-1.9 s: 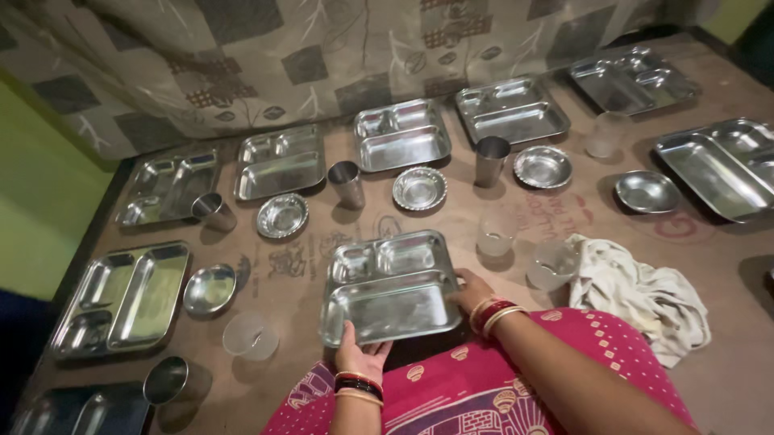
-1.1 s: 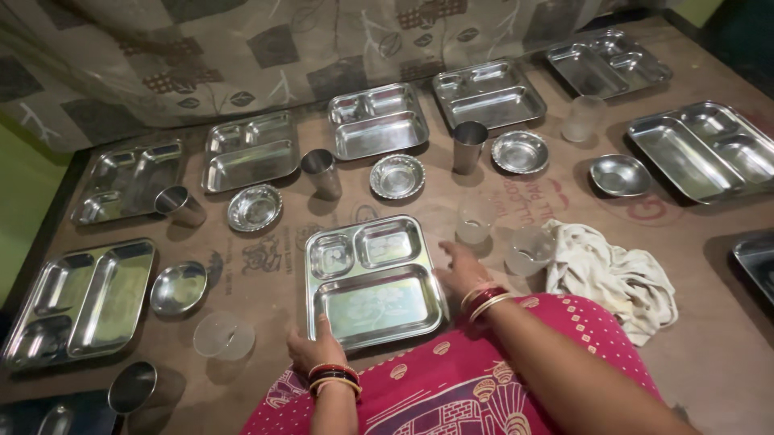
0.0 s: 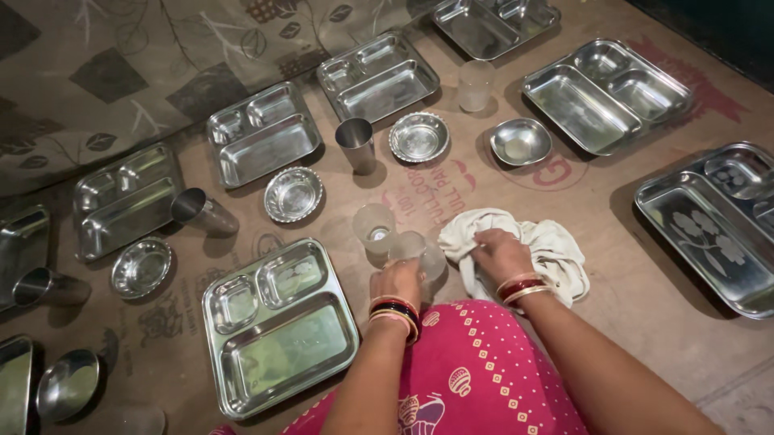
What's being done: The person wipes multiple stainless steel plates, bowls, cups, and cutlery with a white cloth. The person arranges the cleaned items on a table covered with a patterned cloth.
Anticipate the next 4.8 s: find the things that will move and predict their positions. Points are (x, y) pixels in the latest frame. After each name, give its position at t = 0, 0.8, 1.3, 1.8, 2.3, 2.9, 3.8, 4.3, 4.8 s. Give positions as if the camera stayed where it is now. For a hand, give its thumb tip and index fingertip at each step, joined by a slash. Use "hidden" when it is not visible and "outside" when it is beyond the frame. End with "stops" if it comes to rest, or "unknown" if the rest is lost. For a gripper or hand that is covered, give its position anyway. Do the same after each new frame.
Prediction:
white cloth: (520, 251) (428, 279) (390, 261) (436, 280) (455, 245) (420, 378) (424, 339) (389, 372) (395, 369)
clear ribbed cup: (415, 256) hidden hidden (368, 266) (367, 260) (367, 259) (368, 257) (319, 281) (357, 261)
left hand: (420, 274)/(417, 270) (380, 225)/(405, 248) (361, 226)/(377, 252) (312, 231)/(331, 264) (325, 232)/(340, 258) (320, 235)/(346, 231) (406, 290)/(321, 238) (302, 298)/(274, 229) (368, 254)/(327, 228)
right hand: (475, 246)/(477, 237) (416, 243)/(396, 225) (393, 291)/(406, 239) (441, 251)/(441, 239) (491, 136)/(473, 146) (344, 345)/(337, 305) (426, 216)/(413, 212) (362, 308)/(341, 295) (369, 299)/(352, 272)

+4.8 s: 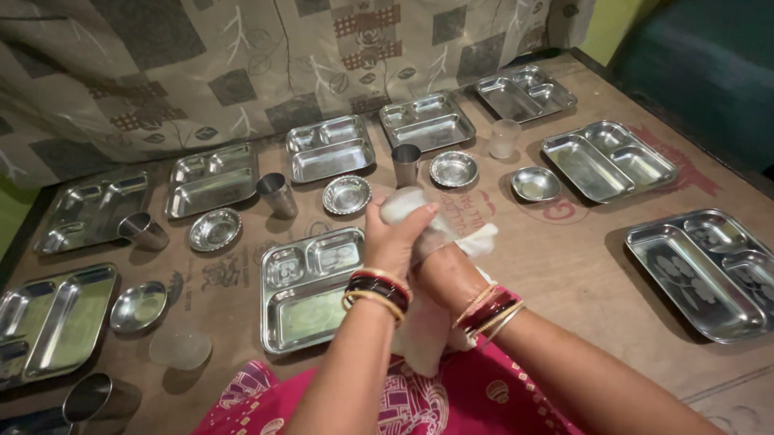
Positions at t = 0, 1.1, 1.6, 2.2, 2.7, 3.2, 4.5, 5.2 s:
white cloth: (429, 308) (428, 310) (437, 322) (431, 323) (433, 319) (448, 303) (454, 294) (465, 302)
clear ribbed cup: (415, 220) (419, 223) (423, 234) (417, 234) (418, 232) (410, 242) hidden hidden
left hand: (429, 206)/(397, 193) (409, 205)/(413, 202) (413, 220)/(418, 213) (407, 218)/(407, 214) (406, 215)/(406, 211) (413, 214)/(383, 218) (493, 270)/(487, 247) (496, 287)/(482, 256)
right hand: (414, 257)/(405, 236) (430, 266)/(416, 247) (430, 258)/(414, 243) (420, 258)/(405, 245) (428, 252)/(411, 233) (460, 287)/(450, 279) (461, 277)/(454, 258) (470, 267)/(462, 257)

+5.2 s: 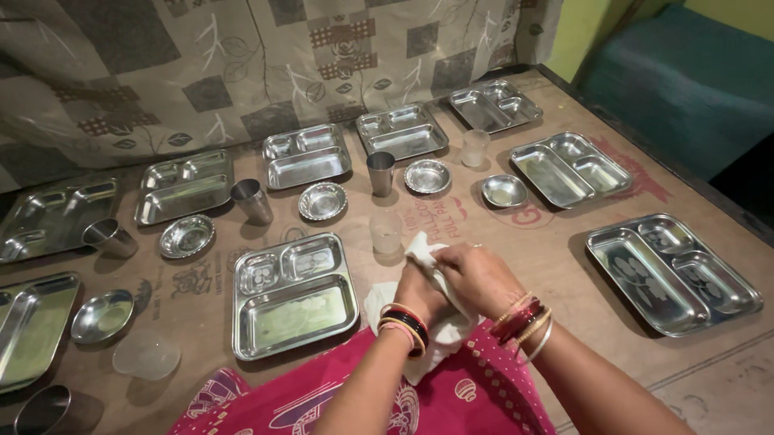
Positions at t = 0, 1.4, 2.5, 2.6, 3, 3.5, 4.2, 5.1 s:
white cloth: (438, 302) (415, 316) (394, 305) stops
clear ribbed cup: hidden (368, 249) (552, 238) (555, 241) (558, 242) (558, 238) (562, 247) (562, 247)
left hand: (467, 286)/(454, 257) (354, 224)/(340, 234) (479, 243)/(472, 249) (483, 246)/(474, 250) (478, 249)/(467, 251) (473, 248)/(463, 250) (476, 243)/(468, 246) (472, 252)/(464, 263)
right hand: (442, 266)/(434, 257) (417, 303)/(401, 291) (537, 249)/(570, 214) (544, 249)/(575, 215) (546, 252)/(574, 219) (544, 250)/(578, 209) (494, 251)/(508, 228) (498, 232)/(520, 206)

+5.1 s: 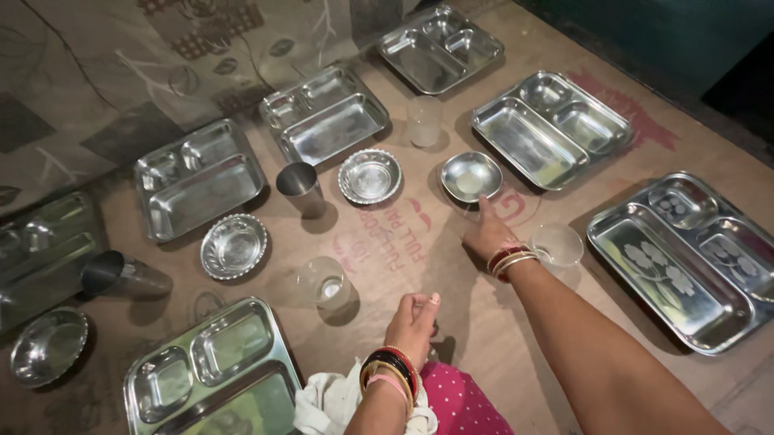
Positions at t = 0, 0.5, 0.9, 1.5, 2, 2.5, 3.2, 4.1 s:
white cloth: (339, 405) (339, 405) (339, 405) outside (299, 312) (353, 293) stops
left hand: (437, 298)/(430, 304) (430, 288)/(420, 290) (368, 377)/(363, 376) outside outside outside outside outside
right hand: (465, 238)/(487, 194) (463, 261)/(482, 219) (415, 275)/(423, 238) outside (284, 291)/(282, 267) (134, 411)/(140, 367) outside outside

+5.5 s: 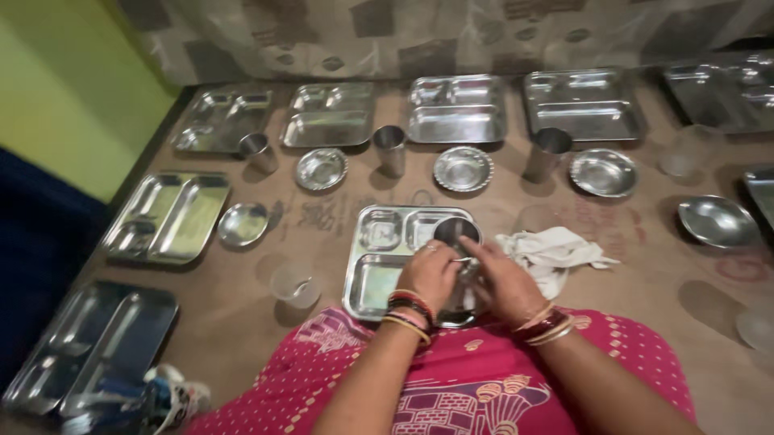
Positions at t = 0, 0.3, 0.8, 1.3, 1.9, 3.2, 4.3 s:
clear plastic cup: (295, 286) (295, 286) (295, 286) (301, 294) (268, 282) stops
short steel tumbler: (457, 242) (473, 238) (433, 212) (365, 184) (343, 193) (356, 196) (356, 196)
holder with cutlery: (151, 402) (151, 402) (151, 402) (151, 402) (151, 402) (148, 396) (675, 264)
left hand: (455, 264)/(454, 261) (461, 274)/(462, 250) (282, 262)/(269, 250) (297, 277)/(282, 271) (255, 283)/(247, 279) (91, 412)/(139, 370) (647, 220)/(677, 241)
right hand: (473, 285)/(464, 241) (481, 265)/(483, 255) (441, 234)/(443, 226) (368, 197)/(376, 191) (343, 216)/(343, 190) (146, 379)/(144, 386) (729, 244)/(692, 247)

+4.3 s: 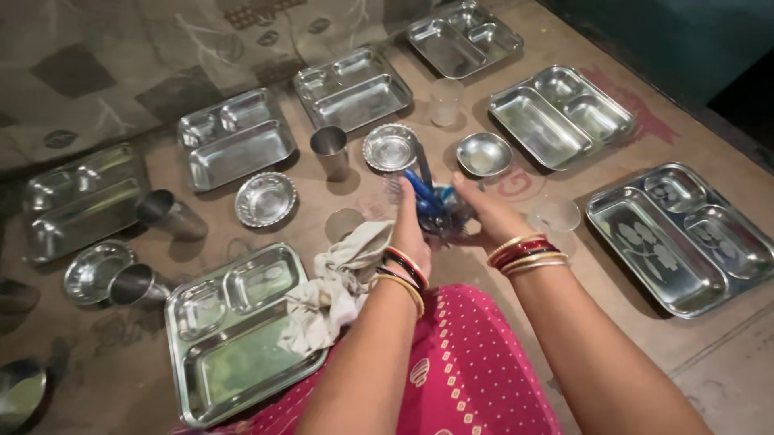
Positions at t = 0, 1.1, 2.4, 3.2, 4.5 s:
left hand: (401, 181)/(436, 184) (180, 282)/(213, 271) outside outside outside
right hand: (457, 176)/(446, 185) (253, 266)/(253, 238) (160, 394)/(169, 363) (185, 372)/(183, 344) outside

